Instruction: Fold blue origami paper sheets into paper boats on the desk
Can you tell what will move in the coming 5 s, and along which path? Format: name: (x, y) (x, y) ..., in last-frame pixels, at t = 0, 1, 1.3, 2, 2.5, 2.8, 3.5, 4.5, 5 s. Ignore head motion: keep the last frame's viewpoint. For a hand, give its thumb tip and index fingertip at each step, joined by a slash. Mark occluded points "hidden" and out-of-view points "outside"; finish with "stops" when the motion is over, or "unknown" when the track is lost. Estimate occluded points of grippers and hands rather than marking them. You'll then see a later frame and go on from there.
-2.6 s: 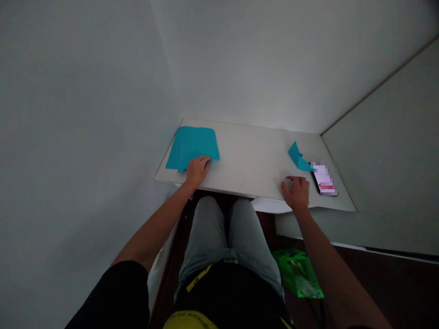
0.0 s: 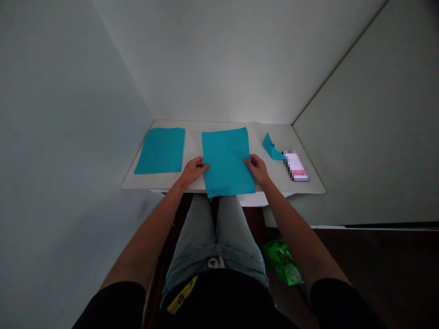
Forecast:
blue origami paper sheet: (227, 162) (226, 173) (223, 172) (220, 172) (220, 173) (218, 173) (220, 176) (221, 179) (224, 176)
left hand: (210, 164)/(207, 162) (223, 168)/(224, 158) (228, 176)/(223, 161) (229, 180)/(221, 160) (221, 171)/(215, 158) (211, 164)/(201, 156) (218, 189)/(221, 175) (211, 194)/(216, 177) (209, 169)/(206, 170)
right hand: (244, 160)/(245, 159) (240, 164)/(239, 158) (240, 163)/(241, 153) (227, 171)/(220, 163) (231, 188)/(227, 168) (230, 193)/(226, 169) (231, 188)/(227, 173) (235, 195)/(231, 177) (244, 172)/(247, 175)

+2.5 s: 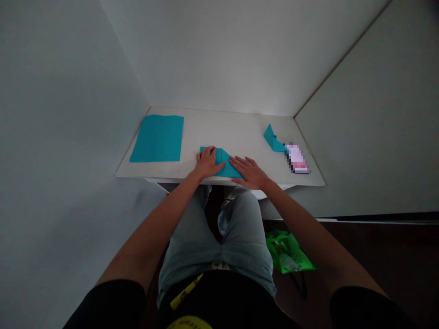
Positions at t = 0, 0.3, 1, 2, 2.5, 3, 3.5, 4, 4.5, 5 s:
blue origami paper sheet: (222, 163) (219, 163) (223, 166) (223, 168) (227, 165) (225, 168) (226, 176) (226, 175) (225, 181) (226, 180)
left hand: (222, 162)/(215, 148) (211, 154)/(201, 145) (218, 180)/(222, 166) (211, 184)/(217, 168) (211, 158)/(207, 159) (209, 167)/(212, 161) (206, 176)/(209, 174) (207, 174)/(206, 163) (206, 182)/(214, 174) (208, 181)/(211, 175)
right hand: (232, 179)/(228, 159) (231, 184)/(228, 160) (233, 179)/(229, 164) (236, 186)/(233, 168) (247, 162)/(249, 165) (244, 168)/(238, 165) (245, 177)/(240, 175) (241, 174)/(241, 166) (243, 184)/(233, 176) (242, 184)/(239, 174)

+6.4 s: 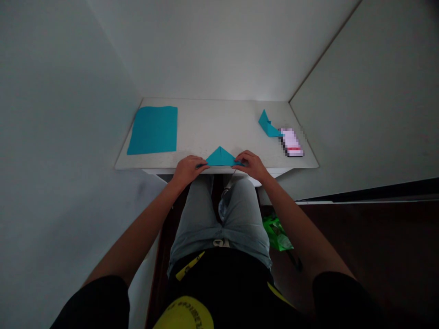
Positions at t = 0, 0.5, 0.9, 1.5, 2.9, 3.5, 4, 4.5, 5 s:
blue origami paper sheet: (220, 158) (223, 155) (232, 153) (233, 151) (230, 160) (226, 163) (229, 164) (230, 154) (227, 159)
left hand: (208, 166)/(208, 165) (214, 161)/(217, 152) (221, 151)/(224, 149) (222, 146)/(226, 137) (223, 167)/(227, 157) (219, 160)/(229, 154) (218, 163)/(224, 161) (218, 158)/(218, 158) (212, 157)/(219, 156)
right hand: (232, 167)/(235, 162) (236, 162)/(233, 157) (238, 155)/(243, 142) (239, 152)/(239, 143) (238, 166)/(235, 160) (232, 166)/(224, 156) (239, 170)/(235, 161) (240, 156)/(240, 156) (241, 154)/(236, 154)

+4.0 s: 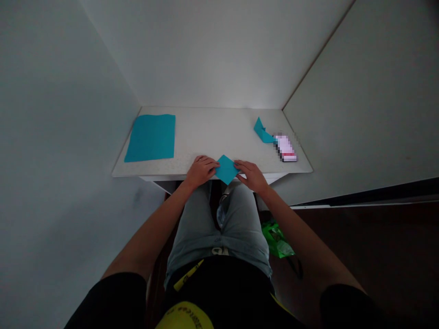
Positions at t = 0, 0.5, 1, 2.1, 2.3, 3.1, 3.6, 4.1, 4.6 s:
blue origami paper sheet: (226, 169) (227, 160) (224, 164) (228, 167) (225, 150) (225, 150) (221, 152) stops
left hand: (215, 169)/(221, 166) (215, 164)/(215, 164) (210, 162)/(216, 162) (223, 170)/(223, 168) (218, 155)/(217, 158) (218, 155)/(215, 147) (220, 160)/(219, 146) (217, 159)/(218, 147) (215, 156)/(218, 154)
right hand: (236, 175)/(232, 167) (237, 161)/(236, 162) (238, 160)/(233, 160) (237, 163)/(233, 161) (239, 154)/(235, 154) (224, 158)/(224, 158) (223, 160)/(223, 161) (222, 160)/(223, 161) (230, 151)/(226, 152)

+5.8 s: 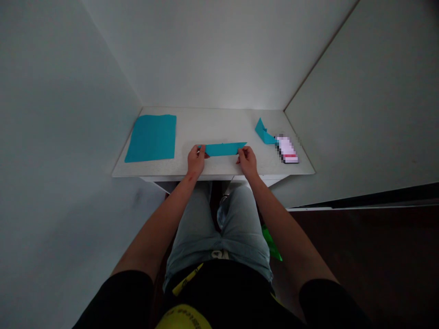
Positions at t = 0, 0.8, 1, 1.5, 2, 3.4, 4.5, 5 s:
blue origami paper sheet: (223, 149) (223, 156) (222, 157) (233, 155) (270, 138) (270, 141) stops
blue origami paper sheet: (152, 138) (152, 138) (152, 138) (152, 138) (152, 138) (228, 143) (219, 153) (218, 162)
left hand: (205, 142)/(205, 149) (219, 164)/(224, 158) (214, 161)/(217, 157) (212, 160)/(210, 153) (212, 160)/(210, 152) (219, 139)/(214, 119) (200, 149)/(199, 146) (196, 148)/(198, 147)
right hand: (238, 147)/(241, 151) (222, 163)/(219, 153) (229, 164)/(228, 154) (239, 162)/(241, 153) (270, 146)/(270, 142) (240, 151)/(237, 152) (238, 146)/(241, 148) (242, 149)/(239, 151)

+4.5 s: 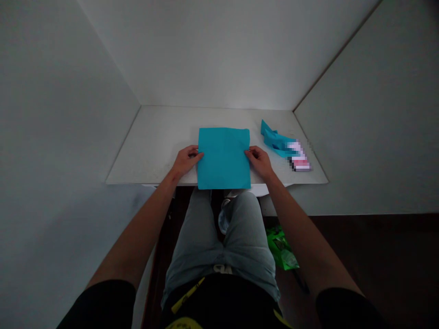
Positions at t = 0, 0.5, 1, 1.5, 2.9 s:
blue origami paper sheet: (224, 158) (222, 169) (221, 163) (223, 163) (225, 163)
left hand: (203, 154)/(201, 149) (198, 152)/(201, 151) (203, 151)/(204, 146) (230, 168)/(226, 153) (219, 166)/(205, 135)
right hand: (244, 152)/(247, 153) (248, 154)/(244, 156) (242, 155)/(240, 153) (237, 150)/(232, 144) (233, 163)/(238, 144)

